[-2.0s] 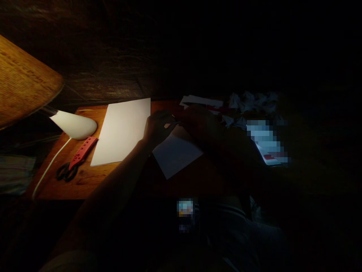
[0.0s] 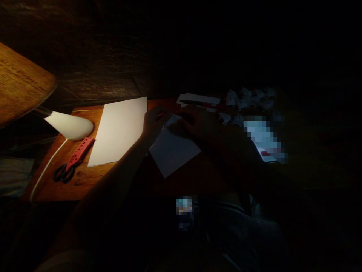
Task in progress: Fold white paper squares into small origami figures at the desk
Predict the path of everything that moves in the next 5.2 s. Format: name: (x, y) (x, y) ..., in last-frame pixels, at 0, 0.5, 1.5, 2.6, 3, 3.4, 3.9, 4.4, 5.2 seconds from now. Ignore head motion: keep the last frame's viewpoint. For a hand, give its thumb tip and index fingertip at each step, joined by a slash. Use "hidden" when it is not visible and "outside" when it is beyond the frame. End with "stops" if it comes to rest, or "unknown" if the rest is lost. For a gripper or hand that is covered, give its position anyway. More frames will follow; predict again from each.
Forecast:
right hand: (178, 121)/(174, 114) (180, 114)/(178, 114) (180, 119)/(176, 114) (179, 116)/(178, 113) (182, 121)/(175, 111) (182, 121)/(177, 112) (181, 113)/(181, 106) (183, 115)/(185, 112) (187, 103)/(191, 110)

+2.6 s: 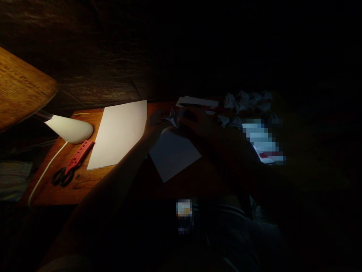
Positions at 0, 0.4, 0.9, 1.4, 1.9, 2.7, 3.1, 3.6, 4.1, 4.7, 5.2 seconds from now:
right hand: (178, 119)/(177, 116) (181, 123)/(174, 114) (181, 123)/(176, 115) (180, 116)/(180, 109) (182, 118)/(184, 115) (186, 107)/(190, 113) (171, 132)/(177, 122) (176, 125)/(180, 115) (177, 119)/(183, 116) (175, 118)/(181, 121) (178, 118)/(182, 113)

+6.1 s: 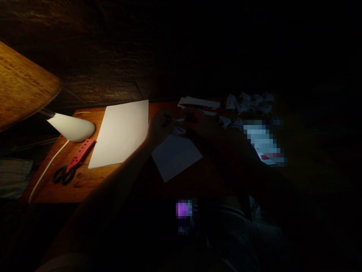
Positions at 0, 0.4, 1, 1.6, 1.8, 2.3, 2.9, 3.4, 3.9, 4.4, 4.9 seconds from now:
small folded white origami piece: (179, 126) (177, 125) (179, 129) (179, 131) (180, 132) (181, 133) (178, 133) (175, 133) stops
left hand: (179, 121)/(172, 119) (179, 120)/(171, 118) (179, 129)/(175, 124) (180, 135)/(178, 135) (180, 135)/(179, 136) (178, 136)/(179, 137) (179, 136)/(183, 135) (180, 136)/(181, 135) (179, 137)/(179, 136) (178, 136)/(178, 135) (179, 136)/(180, 133)
right hand: (178, 127)/(179, 116) (179, 130)/(178, 113) (183, 132)/(180, 120) (183, 134)/(182, 126) (184, 134)/(184, 128) (184, 126)/(184, 126) (185, 130)/(185, 129) (187, 128)/(185, 128) (183, 127)/(186, 127) stops

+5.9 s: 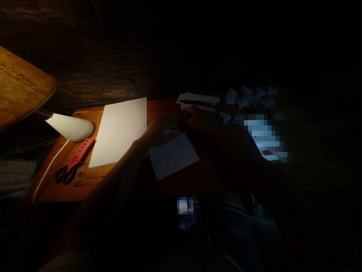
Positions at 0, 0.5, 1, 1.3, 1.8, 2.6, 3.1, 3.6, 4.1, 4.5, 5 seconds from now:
right hand: (187, 123)/(184, 120) (186, 125)/(184, 120) (185, 125)/(183, 120) (187, 124)/(183, 120) (186, 125)/(183, 120) (182, 126)/(182, 120) (188, 121)/(185, 119) (183, 126)/(180, 125) (183, 127)/(180, 127) stops

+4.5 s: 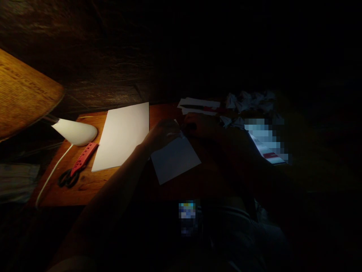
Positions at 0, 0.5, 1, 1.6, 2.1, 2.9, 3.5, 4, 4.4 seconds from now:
left hand: (180, 135)/(179, 134) (181, 136)/(181, 136) (178, 132)/(182, 133) (178, 133)/(180, 135) (173, 132)/(174, 134) stops

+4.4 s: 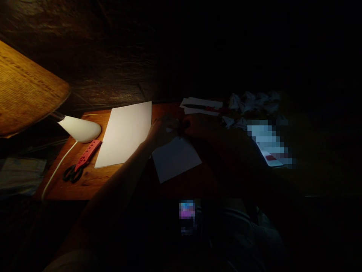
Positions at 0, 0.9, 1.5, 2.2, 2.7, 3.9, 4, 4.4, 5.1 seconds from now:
right hand: (183, 130)/(182, 128) (182, 130)/(181, 129) (181, 129)/(181, 128) (182, 130)/(182, 129) (182, 129)/(182, 128) (187, 132)/(186, 135) (187, 132)/(186, 134) (187, 132)/(184, 133) (184, 128)/(184, 122)

